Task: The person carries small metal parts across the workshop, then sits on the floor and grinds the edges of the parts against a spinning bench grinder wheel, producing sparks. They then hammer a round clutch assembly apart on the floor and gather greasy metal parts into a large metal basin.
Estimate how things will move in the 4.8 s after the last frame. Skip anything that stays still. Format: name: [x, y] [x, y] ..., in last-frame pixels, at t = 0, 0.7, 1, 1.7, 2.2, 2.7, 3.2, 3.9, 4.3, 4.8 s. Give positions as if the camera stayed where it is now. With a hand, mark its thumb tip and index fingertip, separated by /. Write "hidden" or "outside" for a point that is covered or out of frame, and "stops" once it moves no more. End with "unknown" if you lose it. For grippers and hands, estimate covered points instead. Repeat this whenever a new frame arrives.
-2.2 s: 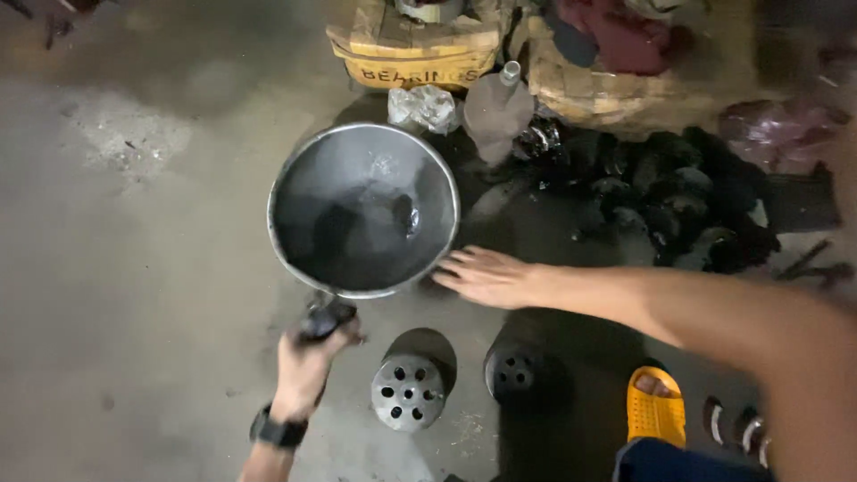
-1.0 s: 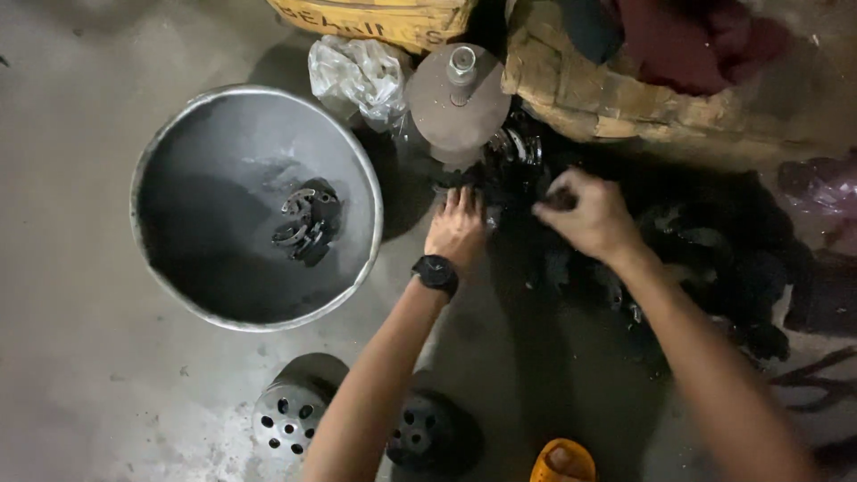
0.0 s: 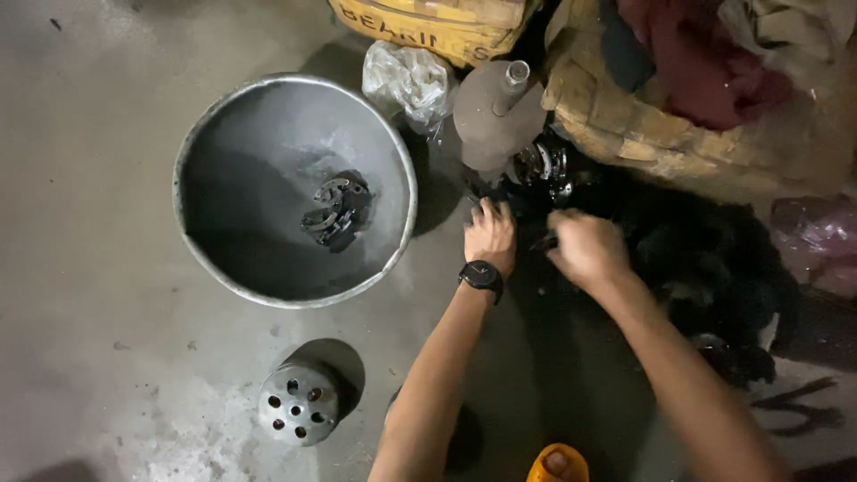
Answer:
handful of greasy clutch shoes: [490, 197] [334, 217] [297, 238] hidden hidden hidden hidden hidden hidden hidden
handful of greasy clutch shoes: [548, 241] [428, 215] [338, 202] hidden hidden hidden hidden hidden hidden hidden
handful of greasy clutch shoes: hidden hidden hidden [524, 225] [557, 175] [445, 211] hidden hidden hidden hidden
handful of greasy clutch shoes: hidden hidden hidden [479, 199] [475, 217] [333, 212] [291, 212] hidden hidden hidden
handful of greasy clutch shoes: hidden hidden hidden hidden hidden hidden hidden [505, 185] [507, 187] [317, 213]
handful of greasy clutch shoes: hidden hidden hidden hidden hidden hidden hidden [572, 184] [558, 191] [403, 216]
left hand: [504, 226]/[497, 205] [358, 231]/[346, 217] [301, 239]/[281, 224] [474, 229]/[481, 209] [495, 246]/[495, 224] [354, 256]/[353, 228] [300, 230]/[285, 198] [519, 194]/[504, 170] [522, 196]/[510, 173] [341, 226]/[339, 207]
right hand: [554, 242]/[558, 224] [421, 232]/[419, 207] [344, 231]/[336, 212] [523, 241]/[527, 218] [542, 181]/[574, 173] [441, 231]/[453, 200] [422, 222]/[421, 199] [559, 194]/[580, 176] [555, 202]/[574, 184] [400, 231]/[409, 209]

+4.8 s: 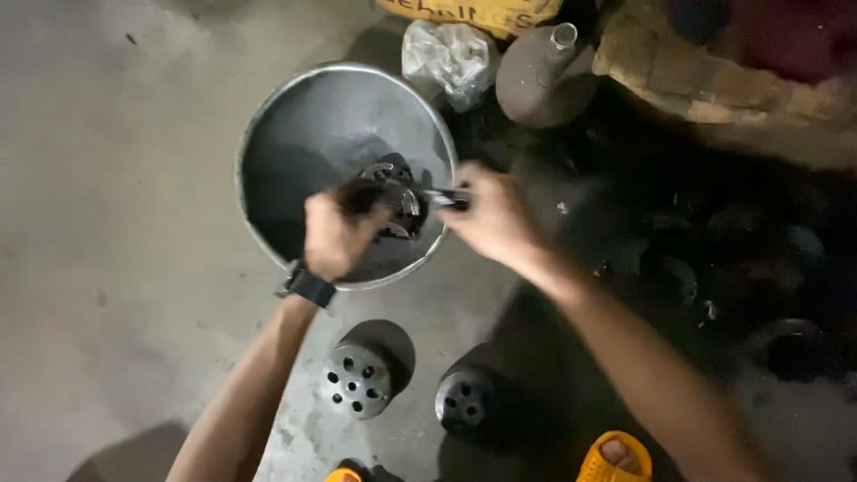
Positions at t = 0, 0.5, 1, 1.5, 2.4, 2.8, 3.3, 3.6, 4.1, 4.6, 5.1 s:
handful of greasy clutch shoes: hidden hidden [535, 154] [481, 220] hidden hidden hidden hidden hidden hidden hidden
handful of greasy clutch shoes: hidden hidden [591, 134] [561, 185] hidden hidden hidden hidden hidden hidden hidden
handful of greasy clutch shoes: hidden hidden hidden hidden hidden [570, 140] [544, 172] [467, 216] [306, 219] hidden hidden
handful of greasy clutch shoes: hidden hidden hidden hidden hidden hidden [627, 150] [574, 180] [453, 185] hidden hidden
left hand: [387, 210]/[385, 192] [369, 223]/[370, 185] [552, 156]/[533, 156] [498, 227]/[487, 236] [420, 218]/[415, 186] [573, 176]/[574, 141] [551, 194]/[543, 171] [475, 235]/[458, 203] [326, 225]/[310, 224] [438, 203]/[429, 181] [548, 170]/[540, 158]
right hand: [445, 212]/[454, 190] [508, 182]/[517, 163] [588, 146]/[605, 124] [544, 205]/[572, 170] [562, 189]/[563, 168] [638, 170]/[632, 151] [618, 181]/[622, 168] [586, 195]/[602, 175] [453, 206]/[467, 180] [598, 165]/[594, 135] [603, 167]/[607, 143]

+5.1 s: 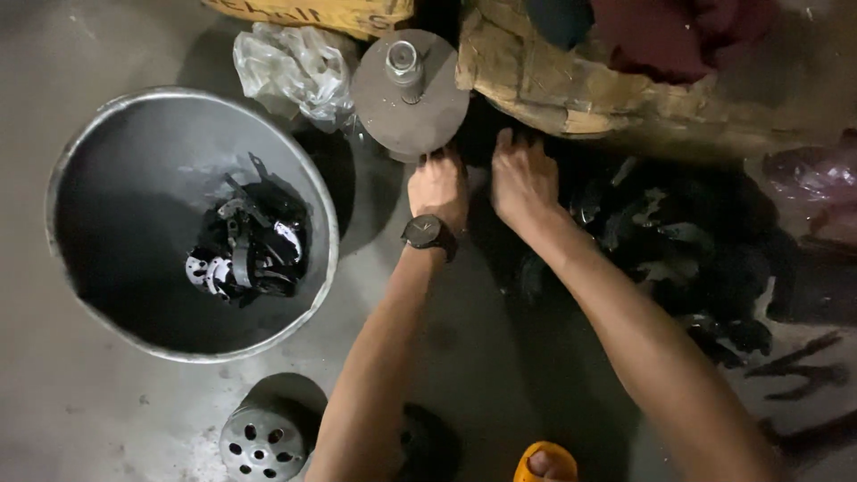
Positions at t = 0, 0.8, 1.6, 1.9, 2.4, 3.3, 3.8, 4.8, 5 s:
large metal basin: [193, 224] [193, 224] [234, 194] [301, 221] [327, 226] [302, 225] [310, 242] [317, 255] [312, 252]
handful of greasy clutch shoes: [442, 154] [165, 260] hidden hidden hidden hidden hidden hidden hidden
handful of greasy clutch shoes: [516, 138] [285, 217] hidden hidden hidden hidden hidden hidden hidden
left hand: [458, 177]/[448, 164] [191, 264]/[164, 247] [153, 249]/[131, 253] [208, 291]/[205, 295] [230, 317]/[229, 311] [225, 331]/[207, 321] [248, 327]/[240, 302] [241, 343]/[241, 321] [222, 346]/[222, 329]
right hand: [510, 173]/[511, 146] [283, 236]/[309, 205] [351, 228]/[373, 218] [411, 249]/[432, 237] [510, 264]/[549, 253] [314, 299]/[356, 240] [496, 352]/[505, 322] [419, 252]/[464, 196] [558, 174]/[613, 153]

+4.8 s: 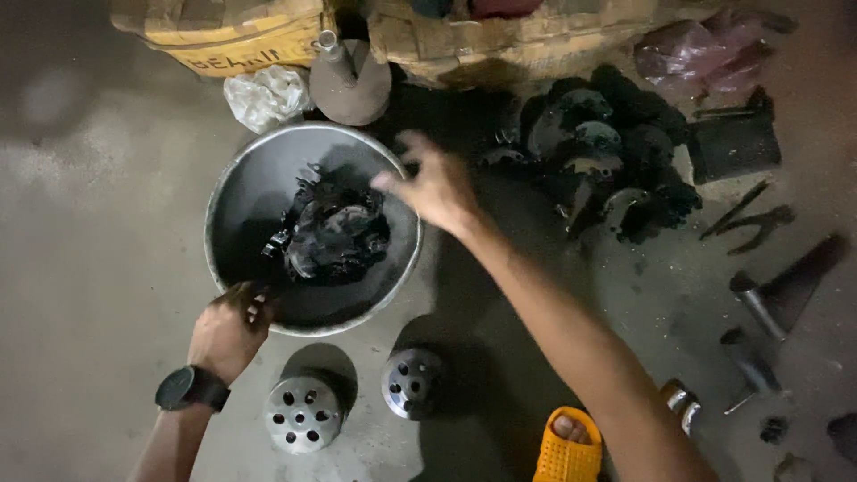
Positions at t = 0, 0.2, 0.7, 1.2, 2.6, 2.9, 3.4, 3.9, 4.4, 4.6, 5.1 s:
curved black metal plates: hidden hidden hidden hidden [498, 137] [489, 152] [376, 159] hidden hidden hidden hidden
left hand: [266, 306]/[263, 291] [252, 315]/[250, 304] [264, 315]/[257, 302] [273, 303]/[272, 293] [260, 305]/[260, 291] [266, 302]/[268, 290] [280, 301]/[278, 284] [268, 307]/[268, 291] [278, 316]/[277, 303] [276, 319]/[276, 302] [274, 314]/[274, 289]
right hand: [384, 187]/[408, 140] [481, 116]/[509, 81] [492, 106]/[498, 99] [377, 162]/[410, 106] [481, 161]/[469, 128] [479, 160]/[478, 157] [378, 176]/[385, 142] [561, 185]/[579, 166] [554, 192]/[556, 162] [552, 191]/[556, 172] [502, 238]/[491, 196]

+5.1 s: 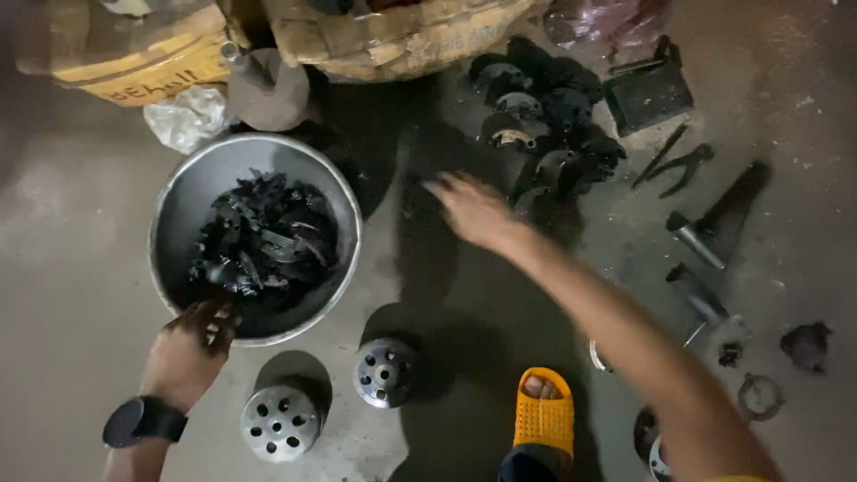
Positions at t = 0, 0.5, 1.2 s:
left hand: [230, 325]/[227, 302] [231, 326]/[230, 309] [199, 320]/[194, 309]
right hand: [445, 217]/[429, 178] [498, 214]/[489, 196] [589, 205]/[559, 185]

